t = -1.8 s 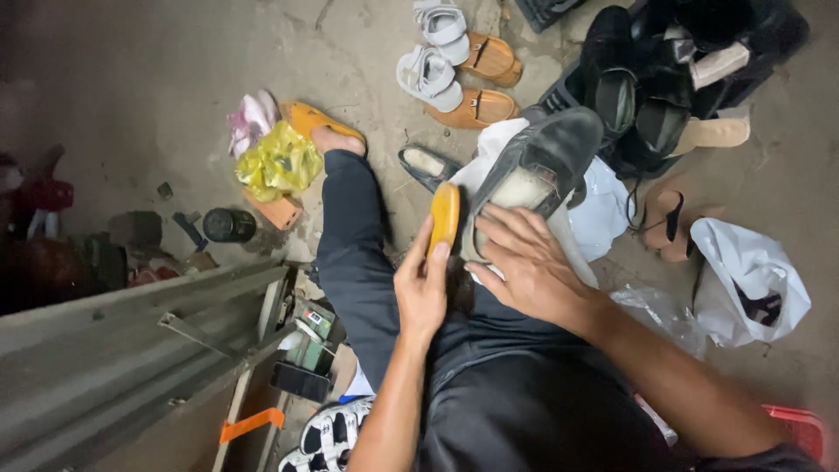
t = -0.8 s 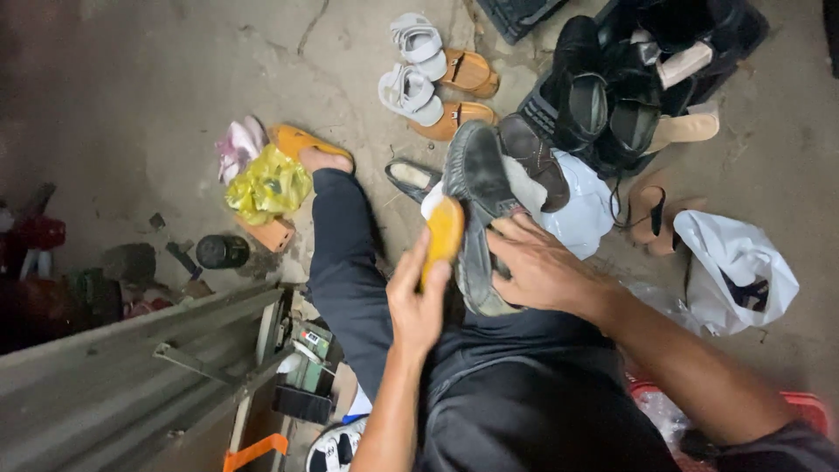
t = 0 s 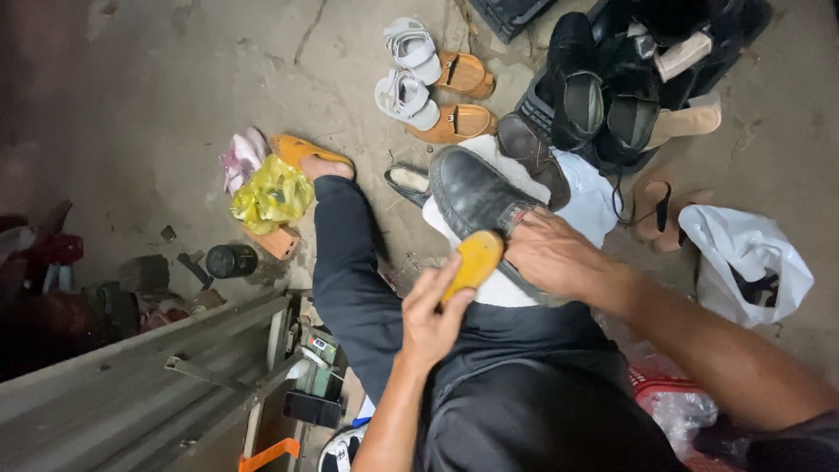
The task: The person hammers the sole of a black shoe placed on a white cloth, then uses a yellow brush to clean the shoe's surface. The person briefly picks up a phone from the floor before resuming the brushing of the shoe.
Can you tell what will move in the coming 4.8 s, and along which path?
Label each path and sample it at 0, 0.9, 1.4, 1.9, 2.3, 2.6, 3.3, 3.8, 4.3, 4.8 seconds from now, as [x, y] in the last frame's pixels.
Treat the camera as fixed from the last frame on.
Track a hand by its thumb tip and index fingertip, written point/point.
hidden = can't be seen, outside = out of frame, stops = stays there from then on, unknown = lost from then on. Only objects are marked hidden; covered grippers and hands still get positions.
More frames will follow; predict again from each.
black leather loafer: [496, 220] [489, 215] [483, 222] [491, 223] [496, 234] [504, 240] [505, 157] [457, 194] [451, 190] [458, 225]
yellow shoe brush: [475, 262] [435, 183] [424, 168] [404, 183] [413, 186] [430, 210] [477, 256] [432, 235] [437, 258] [418, 253]
left hand: [462, 281]/[447, 249] [446, 223]/[435, 193] [427, 200]/[413, 172] [415, 214]/[399, 195] [412, 214]/[397, 191] [433, 239]/[417, 209] [472, 280]/[454, 246] [441, 269]/[418, 239] [439, 284]/[413, 256] [424, 277]/[400, 254]
right hand: [504, 259]/[517, 263] [485, 254]/[501, 260] [484, 254]/[497, 259] [506, 247]/[524, 258] [503, 253]/[532, 268] [504, 241]/[514, 235] [493, 208]/[493, 190] [484, 235]/[484, 231] [473, 229]/[472, 227] [477, 258]/[487, 267]

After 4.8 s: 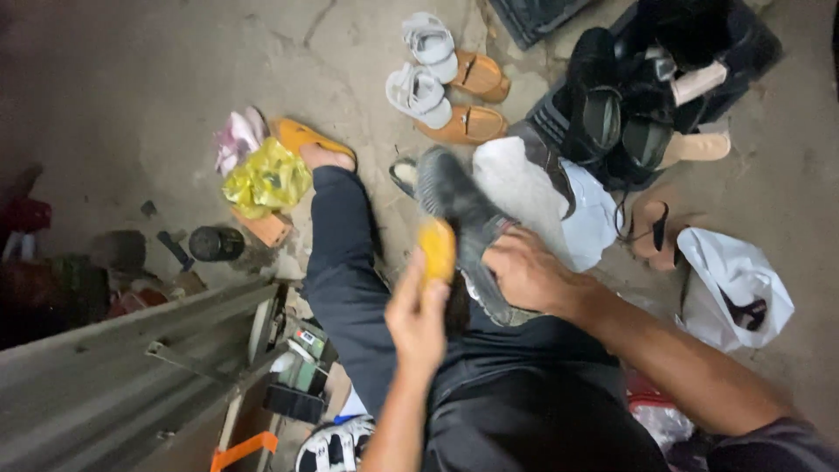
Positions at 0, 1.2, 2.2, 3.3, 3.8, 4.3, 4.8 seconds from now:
black leather loafer: [475, 229] [508, 219] [545, 258] [513, 270] [538, 274] [534, 290] [546, 253]
yellow shoe brush: [437, 254] [482, 240] [427, 234] [450, 247] [510, 288] [503, 274] [441, 214]
left hand: [440, 279]/[417, 253] [469, 266]/[456, 236] [434, 265]/[422, 233] [457, 284]/[442, 252] [488, 304]/[477, 270] [480, 292]/[471, 259] [440, 246]/[423, 212]
right hand: [491, 264]/[501, 274] [516, 181]/[485, 202] [479, 272]/[481, 229] [512, 216]/[488, 197] [534, 188]/[479, 199] [533, 200]/[488, 211] [511, 260]/[485, 205]

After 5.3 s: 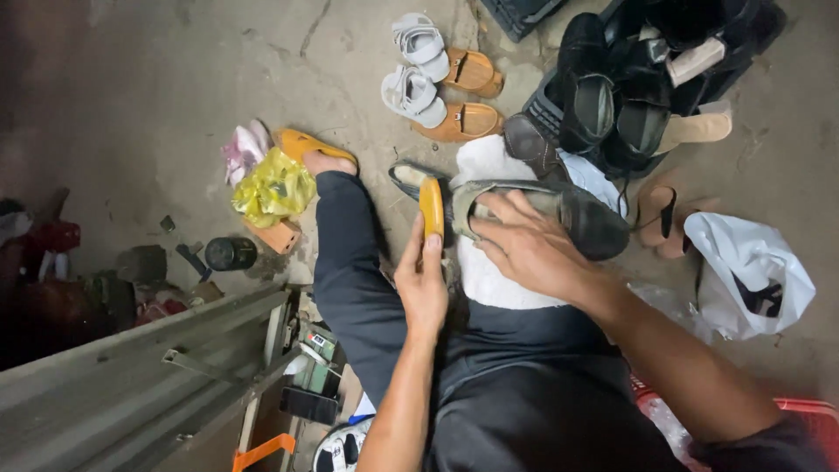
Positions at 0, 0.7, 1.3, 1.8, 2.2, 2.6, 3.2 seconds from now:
black leather loafer: [540, 219] [540, 216] [470, 190] [479, 182] [488, 202] [493, 203] [490, 187]
yellow shoe brush: [431, 212] [446, 245] [451, 273] [463, 252] [430, 200] [443, 203] [527, 252]
left hand: [441, 243]/[425, 220] [444, 273]/[429, 243] [449, 296]/[434, 265] [462, 276]/[445, 242] [444, 239]/[426, 207] [450, 240]/[434, 208] [513, 294]/[479, 245]
right hand: [483, 246]/[470, 231] [472, 271]/[482, 260] [480, 279]/[484, 259] [487, 277]/[489, 231] [518, 296]/[503, 248] [517, 289]/[506, 237] [532, 237]/[542, 219]

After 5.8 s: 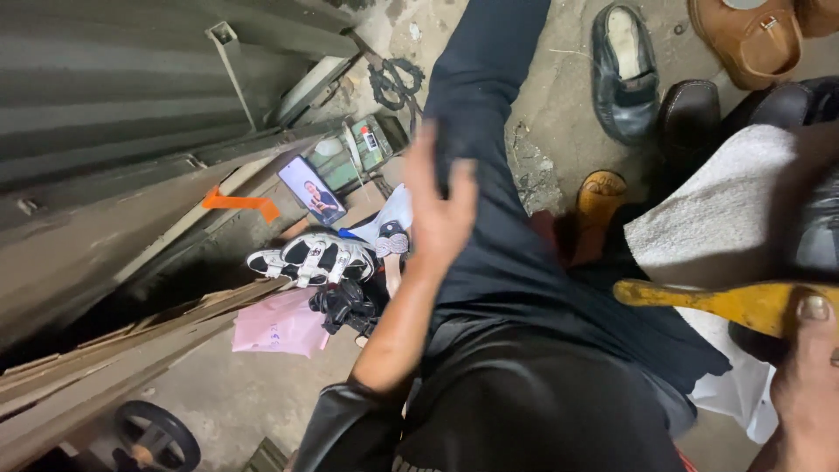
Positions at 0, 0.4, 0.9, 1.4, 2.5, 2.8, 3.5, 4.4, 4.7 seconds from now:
black leather loafer: [813, 243] outside outside outside outside [805, 258] outside outside outside
yellow shoe brush: [747, 305] [808, 322] [812, 311] [838, 255] [742, 213] [750, 254] [798, 233] [817, 216] [803, 228]
left hand: [466, 165]/[431, 128] [763, 351]/[816, 279] [756, 341]/[801, 294] [769, 284]/[818, 234] [709, 242]/[744, 190] [714, 280]/[753, 233] [757, 254]/[798, 223] [774, 245]/[819, 197] [761, 261]/[815, 212]
right hand: [820, 299]/[817, 273] [824, 306]/outside outside/[834, 314] [768, 332]/[833, 273] [801, 384]/outside outside/[836, 264] outside outside/[818, 189] outside/[830, 190]

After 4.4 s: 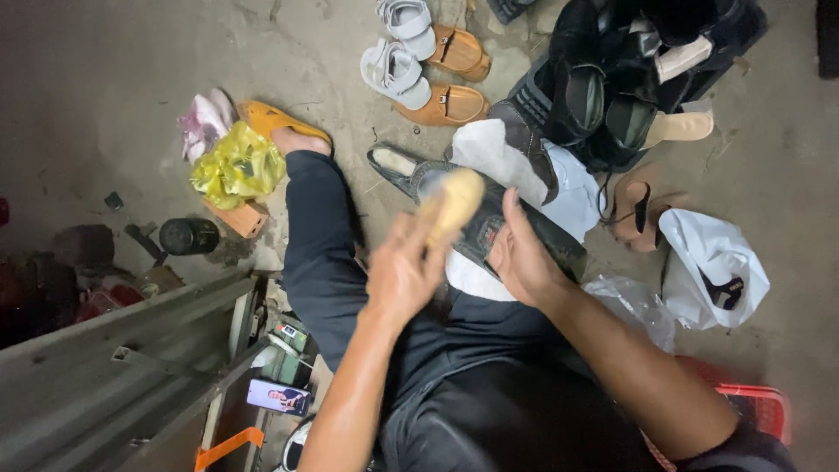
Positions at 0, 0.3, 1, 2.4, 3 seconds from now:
black leather loafer: [496, 220] [495, 217] [490, 213] [521, 230] [528, 223]
yellow shoe brush: [452, 206] [463, 213] [427, 201] [465, 260] [400, 223]
left hand: [453, 234]/[442, 198] [468, 243]/[456, 202] [434, 227]/[416, 205] [468, 290]/[452, 255] [403, 242]/[384, 215]
right hand: [505, 179]/[460, 186] [507, 165]/[467, 181] [504, 156]/[465, 165] [473, 282]/[487, 281] [475, 262]/[487, 252]

